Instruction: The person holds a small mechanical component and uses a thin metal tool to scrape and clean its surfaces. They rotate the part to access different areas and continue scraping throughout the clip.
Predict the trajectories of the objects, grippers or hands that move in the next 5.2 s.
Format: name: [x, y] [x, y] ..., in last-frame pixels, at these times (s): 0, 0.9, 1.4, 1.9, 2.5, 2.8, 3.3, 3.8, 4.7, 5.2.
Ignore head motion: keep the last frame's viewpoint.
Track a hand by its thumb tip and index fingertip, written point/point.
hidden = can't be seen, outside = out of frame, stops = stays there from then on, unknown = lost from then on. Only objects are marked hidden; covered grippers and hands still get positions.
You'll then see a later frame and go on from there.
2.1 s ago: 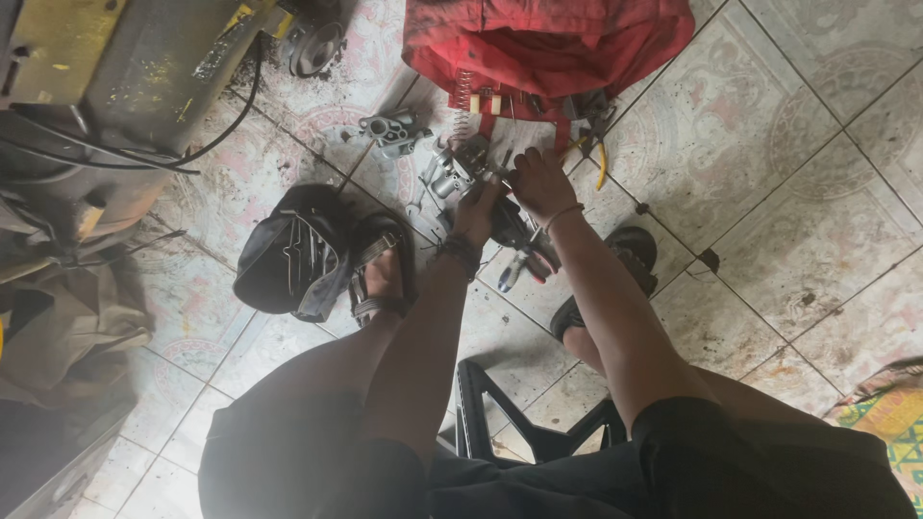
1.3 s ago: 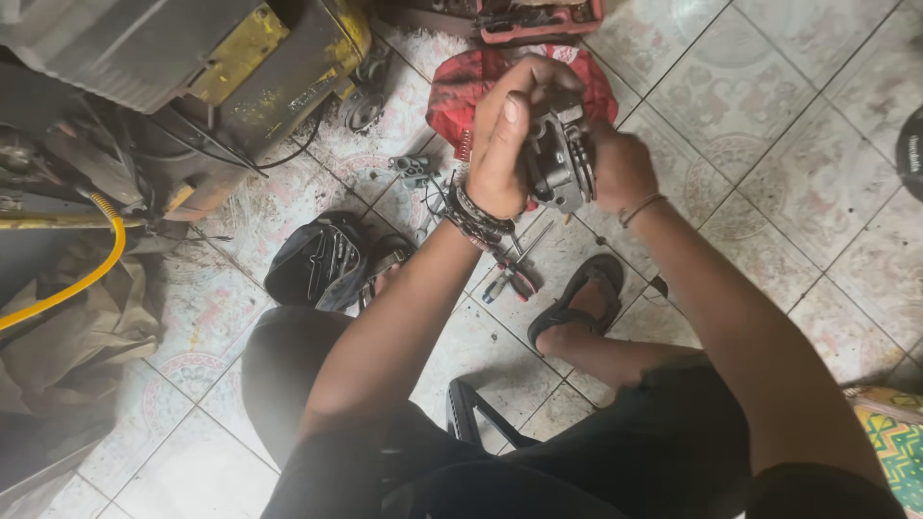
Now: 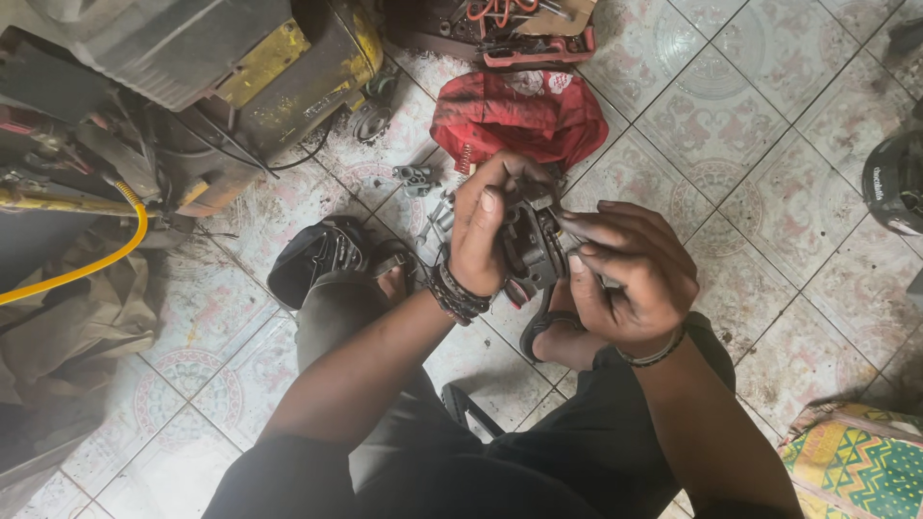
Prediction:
thin metal pick tool: [571, 232] [578, 226] [596, 231] [604, 216] [594, 231] [612, 227] [557, 223] [576, 220] [583, 242] [584, 241]
left hand: [491, 188]/[546, 180] [492, 183]/[548, 183] [543, 226]/[558, 186] [542, 221]/[546, 182] [533, 219]/[537, 181] [528, 219]/[532, 184] [521, 213]/[528, 181] [516, 208]/[524, 175] [520, 216]/[531, 187] [530, 220]/[538, 192]
right hand: [574, 252]/[578, 262] [592, 237]/[595, 252] [609, 231]/[611, 243] [628, 218]/[639, 219] [606, 232]/[620, 242] [632, 238]/[652, 240] [572, 254]/[586, 262] [595, 226]/[611, 226] [590, 253]/[610, 259] [599, 255]/[619, 259]

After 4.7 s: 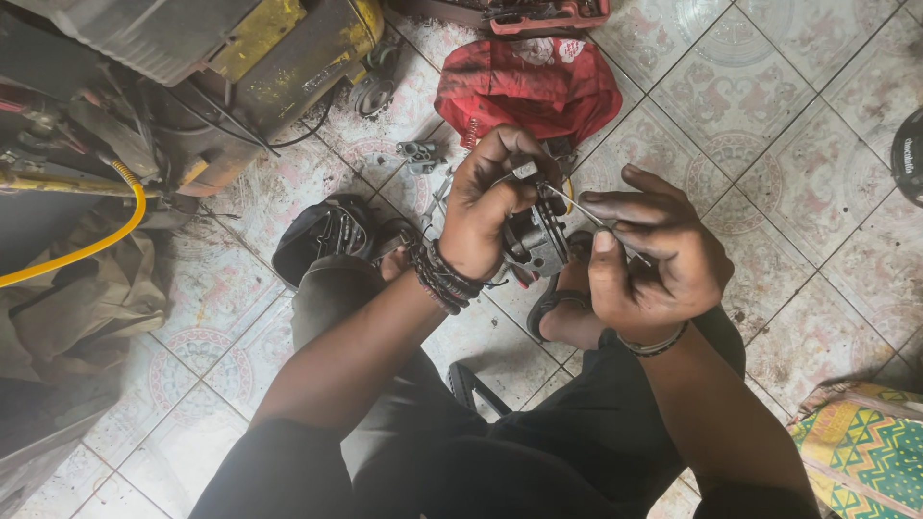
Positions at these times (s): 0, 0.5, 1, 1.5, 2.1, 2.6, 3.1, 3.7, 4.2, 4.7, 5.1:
grey metal brake caliper: [531, 223] [537, 225] [538, 227] [544, 229] [545, 222] [535, 203] [533, 194] [540, 201] [535, 195] stops
thin metal pick tool: [596, 221] [597, 220] [602, 221] [607, 222] [604, 229] [582, 205] [594, 200] [590, 203] [595, 204] [601, 207] [593, 202]
left hand: [528, 193]/[540, 161] [539, 197]/[548, 167] [540, 200]/[549, 169] [551, 209]/[555, 177] [547, 205]/[553, 162] [546, 193]/[538, 154] [550, 191]/[531, 139] [557, 196]/[538, 139] [554, 197]/[532, 139] [555, 198]/[538, 143] [553, 193]/[531, 135]
right hand: [604, 233]/[625, 239] [613, 235]/[634, 239] [618, 238]/[642, 242] [615, 227]/[636, 236] [609, 238]/[624, 240] [591, 205]/[587, 208] [616, 196]/[603, 197] [592, 200]/[577, 206] [602, 197]/[593, 200] [600, 210]/[594, 215] [596, 206]/[587, 205]

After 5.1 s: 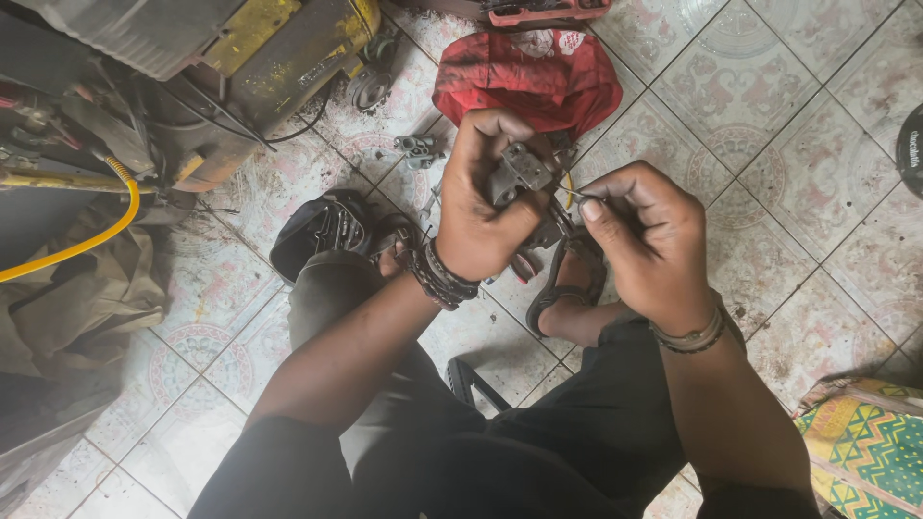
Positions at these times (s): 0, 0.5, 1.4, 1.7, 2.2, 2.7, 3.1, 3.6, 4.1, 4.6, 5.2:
grey metal brake caliper: [526, 190] [525, 192] [528, 192] [519, 187] [529, 203] [538, 212] [537, 217] [538, 218] [547, 206] [555, 211] [557, 217]
thin metal pick tool: [588, 198] [583, 199] [579, 199] [588, 193] [585, 201] [606, 199] [606, 209] [617, 204] [636, 204] [636, 217] [635, 221]
left hand: [548, 189]/[524, 130] [547, 192]/[523, 133] [550, 193]/[530, 132] [537, 183]/[508, 124] [538, 184]/[519, 116] [556, 198]/[546, 127] [544, 196]/[542, 132] [540, 200]/[541, 134] [568, 224]/[567, 143] [568, 236]/[584, 145] [567, 248]/[594, 158]
right hand: [591, 202]/[583, 201] [580, 201]/[574, 199] [585, 198]/[577, 198] [595, 197]/[586, 200] [591, 194]/[584, 194] [616, 200]/[608, 205] [603, 200]/[601, 200] [613, 192]/[609, 194] [638, 201]/[644, 208] [632, 215]/[634, 219] [627, 219]/[634, 226]

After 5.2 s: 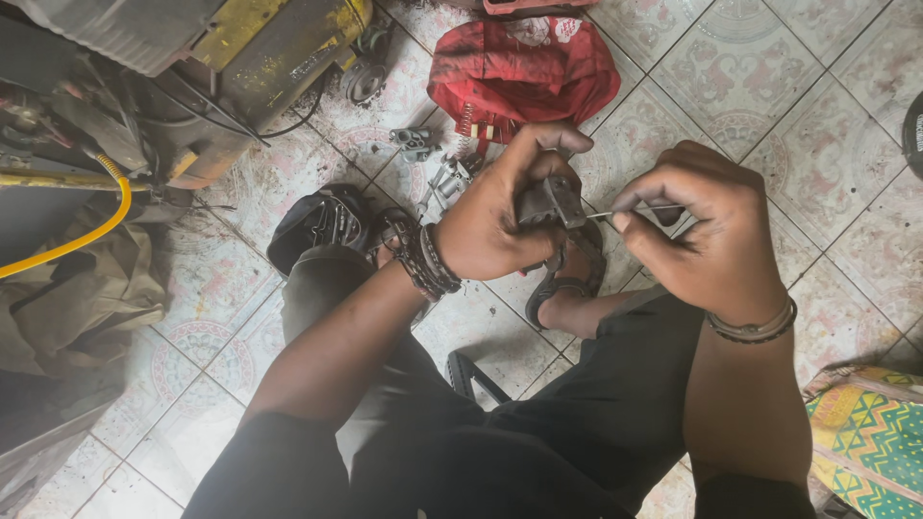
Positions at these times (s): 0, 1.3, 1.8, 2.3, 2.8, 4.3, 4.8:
grey metal brake caliper: [548, 208] [542, 183] [543, 191] [521, 181] [520, 186] [528, 180] [549, 211]
thin metal pick tool: [627, 211] [593, 210] [637, 186] [601, 179] [595, 185] [627, 186] [627, 216]
left hand: [559, 238]/[584, 146] [547, 203]/[542, 117] [556, 205]/[550, 116] [543, 176]/[507, 98] [544, 183]/[502, 105] [539, 194]/[530, 100] [559, 240]/[588, 153]
right hand: [619, 208]/[626, 215] [617, 193]/[608, 199] [639, 181]/[644, 184] [603, 181]/[609, 180] [597, 186]/[605, 193] [645, 182]/[652, 198] [636, 208]/[638, 221]

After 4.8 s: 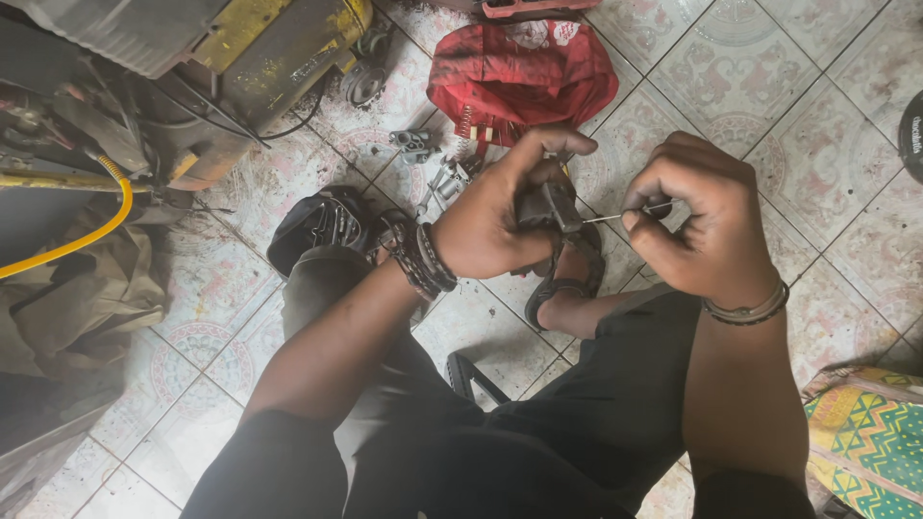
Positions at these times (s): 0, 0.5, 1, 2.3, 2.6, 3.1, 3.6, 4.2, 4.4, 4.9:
thin metal pick tool: [625, 215] [611, 183] [627, 199] [630, 201] [630, 204] [614, 193] [631, 170] [618, 171] [617, 165] [623, 170]
left hand: [557, 239]/[586, 153] [555, 220]/[566, 139] [557, 222]/[569, 134] [549, 222]/[574, 134] [551, 220]/[574, 133] [555, 220]/[575, 131] [551, 220]/[567, 129] [551, 231]/[586, 142] [563, 229]/[584, 140] [557, 226]/[582, 137]
right hand: [634, 207]/[636, 220] [615, 182]/[621, 190] [627, 196]/[630, 204] [633, 202]/[639, 205] [640, 204]/[643, 208] [609, 194]/[610, 190] [621, 176]/[607, 171] [604, 180]/[591, 180] [611, 166]/[598, 166] [620, 174]/[605, 171]

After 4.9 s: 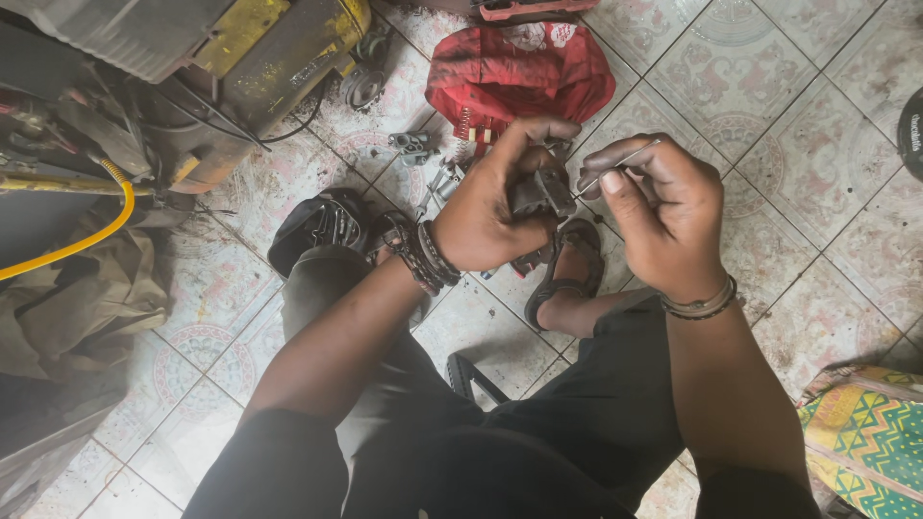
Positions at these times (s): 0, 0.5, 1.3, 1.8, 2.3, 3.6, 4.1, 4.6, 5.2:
grey metal brake caliper: [541, 203] [533, 220] [524, 226] [522, 229] [524, 225] [503, 192] [499, 191] [498, 179] [495, 166]
thin metal pick tool: [614, 167] [595, 166] [583, 169] [590, 161] [595, 170] hidden hidden hidden [558, 207]
left hand: [551, 223]/[574, 135] [531, 201]/[562, 132] [526, 166]/[558, 121] [530, 173]/[572, 123] [521, 156]/[559, 118] [453, 127]/[493, 103] [475, 133]/[484, 97] [485, 130]/[472, 90] [469, 115]/[483, 108]
right hand: [611, 171]/[597, 168] [584, 179]/[570, 157] [578, 178]/[572, 193] [579, 168]/[572, 181] [580, 187]/[576, 201] [527, 291]/[527, 187] [524, 278]/[522, 204] [546, 211]/[540, 209] [569, 216]/[566, 206]

